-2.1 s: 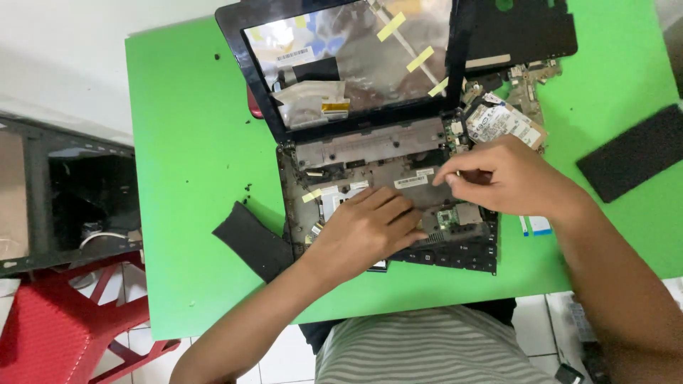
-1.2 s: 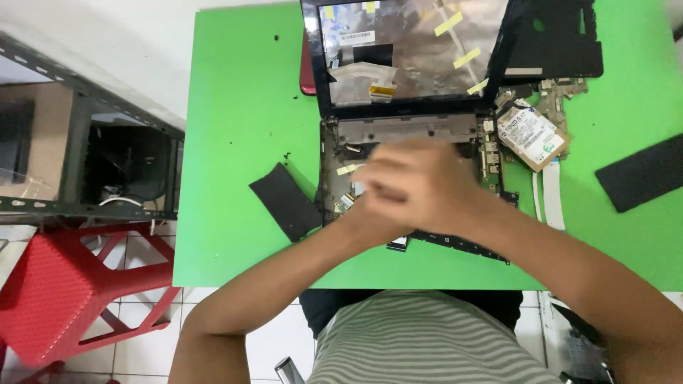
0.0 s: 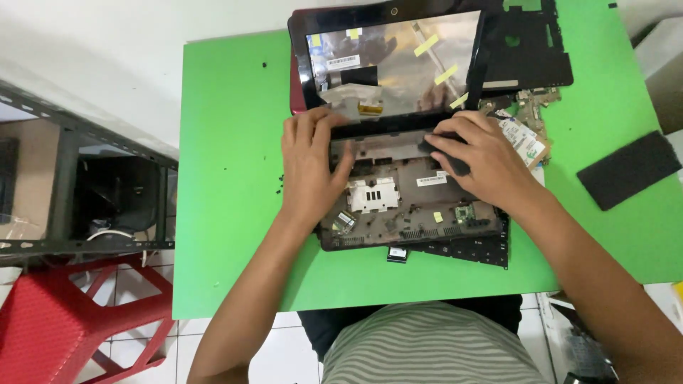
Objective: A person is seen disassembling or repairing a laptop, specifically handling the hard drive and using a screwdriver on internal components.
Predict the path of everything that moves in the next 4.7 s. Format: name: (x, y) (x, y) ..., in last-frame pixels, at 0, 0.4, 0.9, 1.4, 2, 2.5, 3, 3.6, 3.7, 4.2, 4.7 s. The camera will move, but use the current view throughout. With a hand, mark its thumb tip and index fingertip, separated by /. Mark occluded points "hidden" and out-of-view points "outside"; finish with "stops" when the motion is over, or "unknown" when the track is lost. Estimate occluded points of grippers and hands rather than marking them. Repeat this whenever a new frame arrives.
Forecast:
black cleaning cloth: (448, 156) (435, 161) (429, 187) (428, 196) (405, 189) (383, 189) (369, 189) (355, 191) (364, 191) (363, 196) (436, 148)
opened black laptop chassis: (400, 155) (395, 152) (390, 153) (390, 152) (392, 152) (394, 148) (394, 147) (390, 147) stops
left hand: (348, 146)/(344, 122) (353, 155)/(351, 124) (353, 154)/(350, 124) (352, 152)/(349, 125) (345, 145)/(349, 126) (343, 143)/(349, 126) (331, 139)/(347, 126) (323, 126)/(346, 123) stops
right hand: (434, 153)/(429, 141) (421, 153)/(415, 152) (407, 188)/(404, 180) (419, 193)/(406, 187) (393, 183)/(379, 177) (399, 183)/(369, 176) (382, 181)/(352, 178) (370, 181)/(338, 176) (376, 182)/(342, 178) (372, 189)/(344, 182) (425, 143)/(421, 125)

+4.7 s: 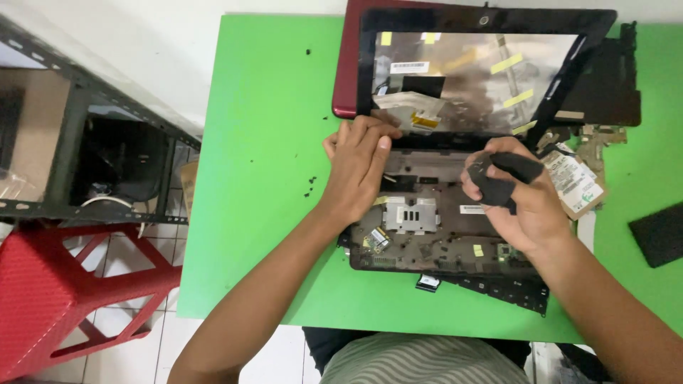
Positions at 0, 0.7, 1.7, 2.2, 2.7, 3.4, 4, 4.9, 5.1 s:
black cleaning cloth: (499, 179) (502, 190) (472, 199) (473, 195) (465, 203) (465, 206) (404, 190) (393, 192) (419, 191)
left hand: (385, 138)/(405, 136) (443, 192)/(437, 153) (313, 93)/(302, 119) (375, 136)/(388, 120) (416, 169)/(410, 168) (372, 125)/(364, 103) stops
right hand: (490, 173)/(488, 152) (507, 219)/(472, 174) (465, 198)/(461, 197) (469, 190)/(460, 189) (460, 198)/(455, 194) (439, 198)/(433, 192) (419, 199)/(405, 196) (398, 195)/(392, 200) (428, 196)/(418, 199)

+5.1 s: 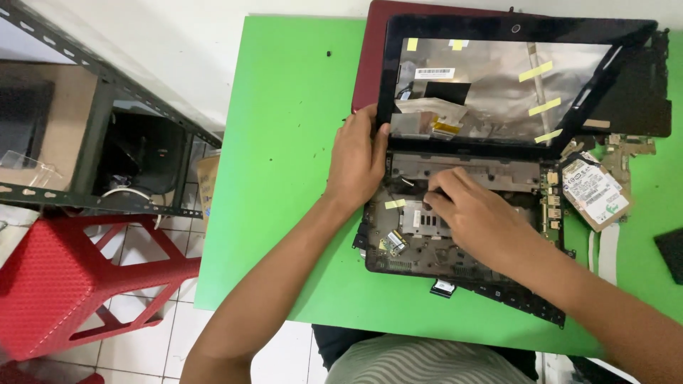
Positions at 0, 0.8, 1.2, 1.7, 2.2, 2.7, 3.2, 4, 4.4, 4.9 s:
black cleaning cloth: (438, 196) (393, 204) (394, 213) (403, 240) (392, 233) (394, 247) (397, 241) (390, 247) (408, 223) (400, 229)
left hand: (390, 127)/(384, 111) (385, 124)/(376, 129) (386, 127)/(379, 126) (385, 126)/(381, 125) (387, 127)/(382, 124) stops
right hand: (447, 202)/(437, 204) (390, 210)/(391, 210) (389, 218)/(390, 219) (389, 232)/(382, 235) (385, 240)/(376, 237) (384, 246)/(378, 230) (392, 245)/(387, 251) (392, 243)/(390, 249) (420, 228)/(407, 228) (410, 231)/(396, 235)

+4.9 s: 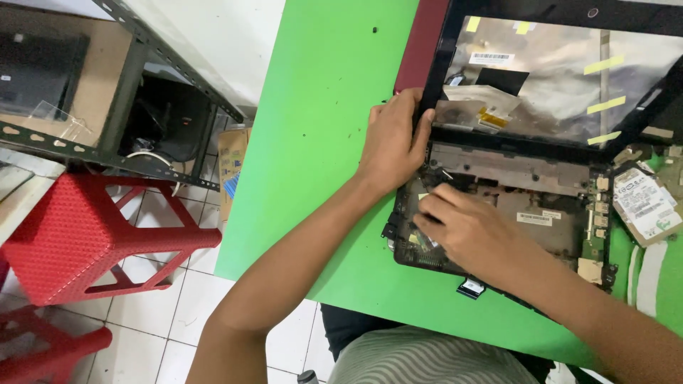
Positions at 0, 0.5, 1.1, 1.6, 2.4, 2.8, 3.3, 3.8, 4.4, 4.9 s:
black cleaning cloth: (430, 220) (434, 228) (421, 229) (410, 258) hidden hidden hidden hidden hidden (455, 224)
right hand: (441, 223)/(425, 226) (417, 227)/(422, 229) (415, 230)/(422, 237) (416, 255)/(414, 257) (413, 254)/(395, 253) (427, 253)/(394, 253) (422, 272)/(410, 270) (422, 267)/(409, 265) (437, 263)/(426, 271) (442, 218)/(426, 216)

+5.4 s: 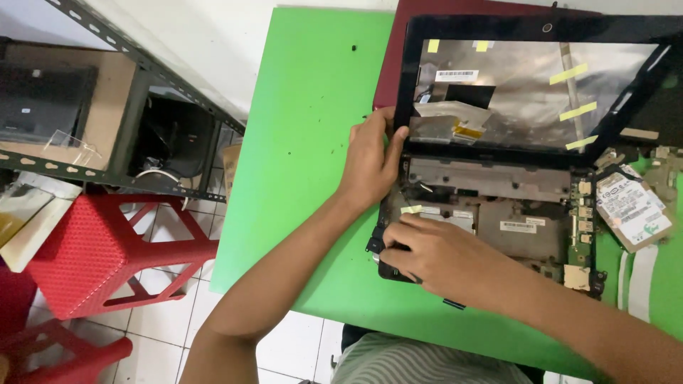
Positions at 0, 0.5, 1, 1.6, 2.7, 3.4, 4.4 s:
black cleaning cloth: (399, 247) (387, 266) (390, 264) (400, 260) hidden hidden hidden
right hand: (398, 257)/(398, 262) (401, 263)/(405, 276) (408, 264)/(414, 275) (420, 271)/(405, 269) (391, 277)/(409, 283) (398, 272)/(405, 271) (402, 272)/(409, 277)

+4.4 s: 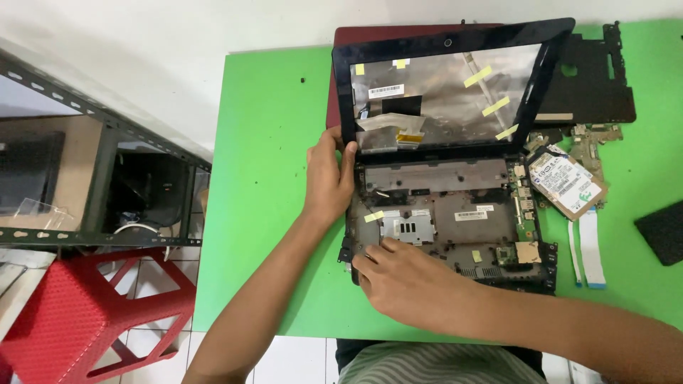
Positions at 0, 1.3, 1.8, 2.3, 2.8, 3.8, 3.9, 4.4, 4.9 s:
black cleaning cloth: hidden hidden hidden (380, 276) (398, 235) (367, 198) (367, 205) (374, 226) (389, 209)
small white stick-shaped part: (382, 193) (382, 193) (382, 193) (363, 159) (337, 132) hidden hidden hidden hidden
left hand: (351, 145)/(352, 137) (352, 144)/(352, 138) (402, 208)/(389, 179) (366, 165)/(360, 162) (341, 137)/(328, 118) (354, 142)/(350, 148) stops
right hand: (374, 277)/(382, 281) (379, 279)/(384, 284) (383, 275)/(379, 280) (393, 272)/(379, 275) (384, 241)/(374, 241) (361, 196)/(362, 188) (361, 202)/(362, 194) (385, 229)/(359, 208) (386, 212)/(368, 187)

